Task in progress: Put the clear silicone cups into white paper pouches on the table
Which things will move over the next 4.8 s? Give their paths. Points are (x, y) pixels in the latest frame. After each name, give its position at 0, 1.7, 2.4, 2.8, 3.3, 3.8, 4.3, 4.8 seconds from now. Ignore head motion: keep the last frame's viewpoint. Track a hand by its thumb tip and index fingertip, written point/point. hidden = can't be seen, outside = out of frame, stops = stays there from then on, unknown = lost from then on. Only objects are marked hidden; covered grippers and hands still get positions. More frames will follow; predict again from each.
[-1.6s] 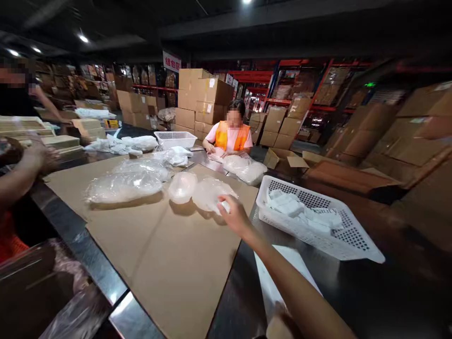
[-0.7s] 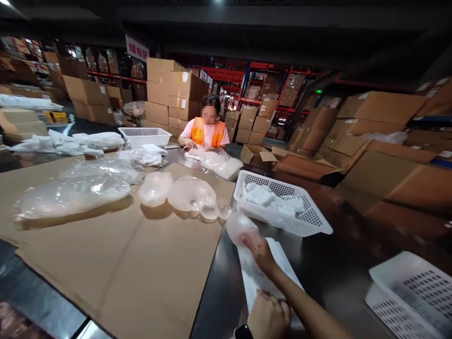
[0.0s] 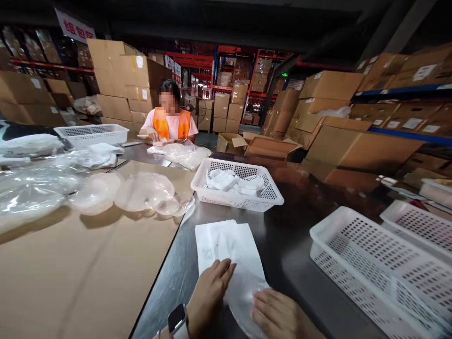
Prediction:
white paper pouch: (239, 256) (249, 284) (244, 316) (247, 334) outside (249, 333) outside outside
left hand: (220, 278)/(236, 265) outside/(231, 310) unknown
right hand: (263, 319)/(251, 314) outside/(233, 322) outside outside outside outside outside unknown

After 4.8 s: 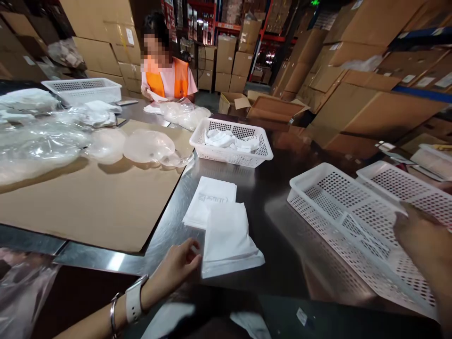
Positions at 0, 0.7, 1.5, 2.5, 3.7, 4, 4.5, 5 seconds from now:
white paper pouch: (227, 240) (234, 251) (236, 253) (230, 256) (232, 255) (232, 254) (234, 249) (229, 232)
left hand: (199, 257)/(201, 251) (218, 236)/(236, 232) (216, 264)/(234, 263) (207, 277)/(219, 271) (205, 253)/(204, 267) (205, 253)/(206, 263) (214, 249)/(220, 240) (219, 248)/(228, 228)

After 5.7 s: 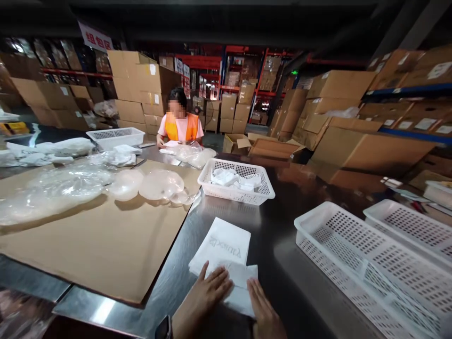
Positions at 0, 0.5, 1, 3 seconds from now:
white paper pouch: (239, 285) (247, 287) (255, 173) hidden
white paper pouch: (223, 246) (223, 246) (221, 255) (224, 249)
left hand: (220, 289)/(233, 285) (225, 249)/(223, 259) (208, 272)/(216, 264) (224, 282)/(232, 272)
right hand: (261, 317)/(244, 281) (259, 298)/(247, 285) (245, 204)/(241, 200) (240, 326)/(235, 315)

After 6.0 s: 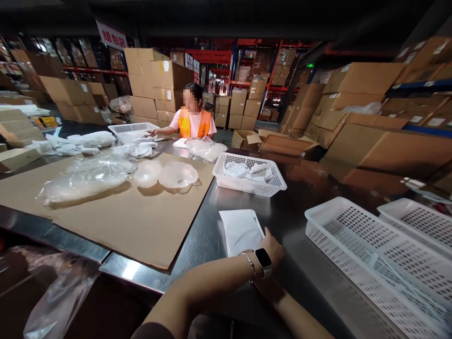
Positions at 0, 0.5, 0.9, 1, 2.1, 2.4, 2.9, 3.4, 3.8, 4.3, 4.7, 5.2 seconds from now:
white paper pouch: (242, 234) (246, 236) (247, 240) (247, 240) (249, 246) (248, 248) (243, 252) (244, 261) (245, 261) (246, 266) stops
thin white adhesive backing strip: hidden hidden hidden hidden hidden hidden (275, 276) (348, 276) (420, 275) stops
left hand: (279, 255)/(281, 259) (292, 276)/(294, 283) (237, 264)/(231, 247) (237, 266)/(232, 251) (234, 263)/(220, 247) (233, 265)/(231, 244) (229, 260)/(218, 240) (211, 260)/(217, 240) (225, 273)/(239, 267) (223, 256)/(224, 271) (219, 258)/(221, 269) (219, 257)/(223, 266)

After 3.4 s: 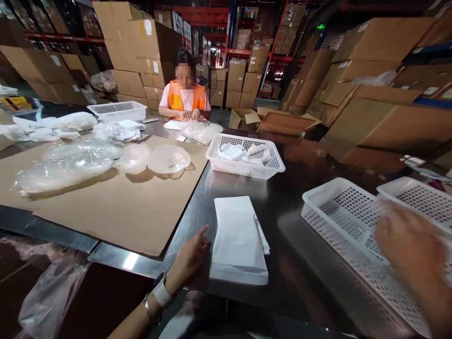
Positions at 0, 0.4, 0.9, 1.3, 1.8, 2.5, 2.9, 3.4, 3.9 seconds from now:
white paper pouch: (238, 245) (239, 245) (239, 249) (238, 249) (239, 249) (238, 241) (237, 243) (237, 244) (241, 228)
thin white adhesive backing strip: (343, 257) (418, 255) (418, 255) (418, 255) (418, 255) (418, 255) (418, 255) (418, 255) hidden
left hand: (204, 245)/(210, 226) (219, 257)/(233, 251) (216, 242)/(217, 255) (212, 244)/(215, 254) (213, 242)/(217, 250) (236, 250)/(235, 230) (237, 251)/(237, 231) (214, 266)/(231, 242) (228, 219)/(232, 220)
right hand: (373, 216)/(365, 201) (258, 265)/(244, 261) (263, 251)/(260, 264) (261, 246)/(256, 256) (259, 242)/(255, 252) (237, 240)/(238, 225) (238, 242)/(238, 225) (249, 268)/(243, 238) (246, 228)/(240, 222)

